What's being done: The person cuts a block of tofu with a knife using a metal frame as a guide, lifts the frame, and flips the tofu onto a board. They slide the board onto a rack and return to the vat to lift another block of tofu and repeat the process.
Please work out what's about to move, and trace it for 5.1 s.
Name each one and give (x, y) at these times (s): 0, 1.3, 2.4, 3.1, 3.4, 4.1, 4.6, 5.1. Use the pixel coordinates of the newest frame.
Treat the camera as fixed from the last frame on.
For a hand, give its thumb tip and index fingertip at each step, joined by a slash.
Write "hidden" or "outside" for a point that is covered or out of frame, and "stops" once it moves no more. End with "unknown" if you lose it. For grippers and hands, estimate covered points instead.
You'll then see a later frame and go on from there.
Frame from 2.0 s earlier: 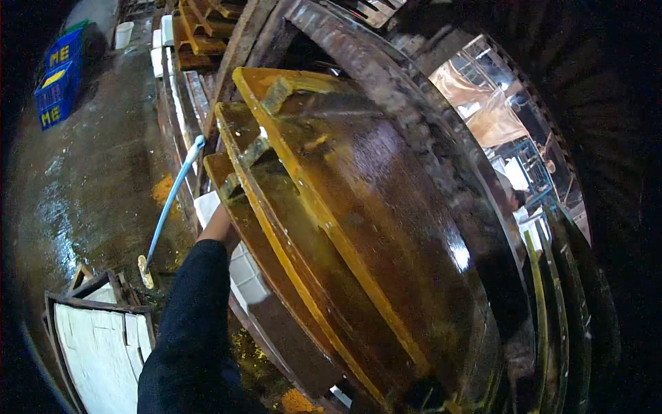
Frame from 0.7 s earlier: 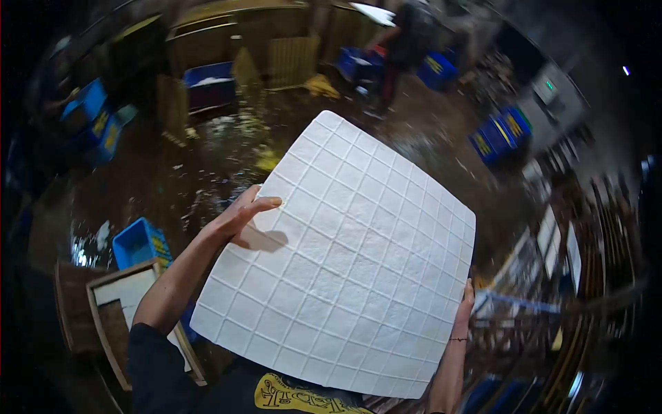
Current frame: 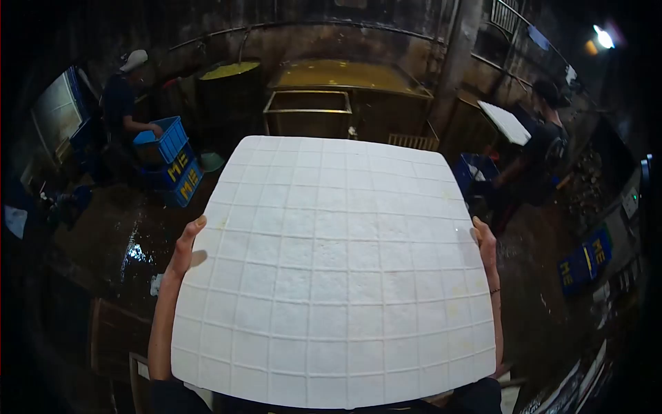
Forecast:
large white scored tofu slab on its board: (336, 264) (312, 164) (305, 153) (307, 147) stops
dark-handled knife: hidden hidden (320, 160) (262, 154) (277, 154) (339, 156) (343, 165) (361, 137)
thin white tofu strip: hidden hidden hidden hidden (264, 153) (320, 160) (337, 188) hidden
left hand: (195, 220)/(203, 213) (274, 128)/(272, 132) (255, 156)/(250, 161) (260, 157)/(253, 157) (261, 150)/(259, 154) (321, 154)/(318, 157) (328, 184)/(333, 184) (331, 148)/(330, 149)
right hand: (469, 216)/(449, 218) (350, 128)/(347, 133) (328, 157)/(325, 158) (265, 155)/(267, 152) (284, 154)/(285, 152) (344, 156)/(346, 153) (350, 164)/(351, 165) (362, 139)/(363, 140)

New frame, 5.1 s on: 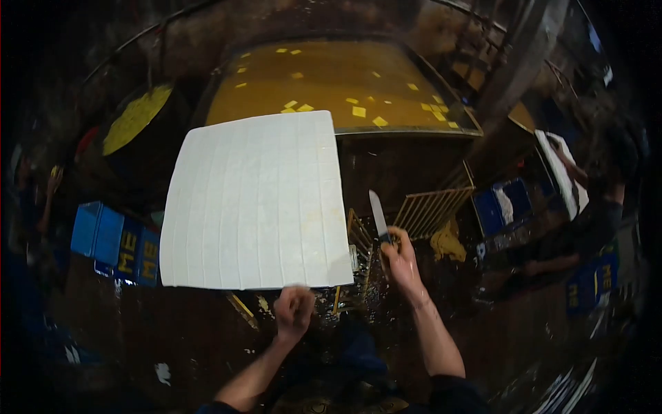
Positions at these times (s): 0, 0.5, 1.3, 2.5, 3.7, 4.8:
dark-handled knife: (380, 220) (343, 123) (342, 139) (398, 302) (169, 205) (173, 176)
left hand: (308, 290)/(304, 288) (326, 158)/(324, 142) (340, 128)/(335, 124) (357, 248)/(351, 248) (169, 224)/(178, 227) (186, 146)/(191, 149)
right hand: (384, 237)/(384, 229) (344, 134)/(348, 129) (343, 155)/(348, 144) (395, 303)/(391, 285) (167, 221)/(177, 210) (169, 185)/(174, 180)

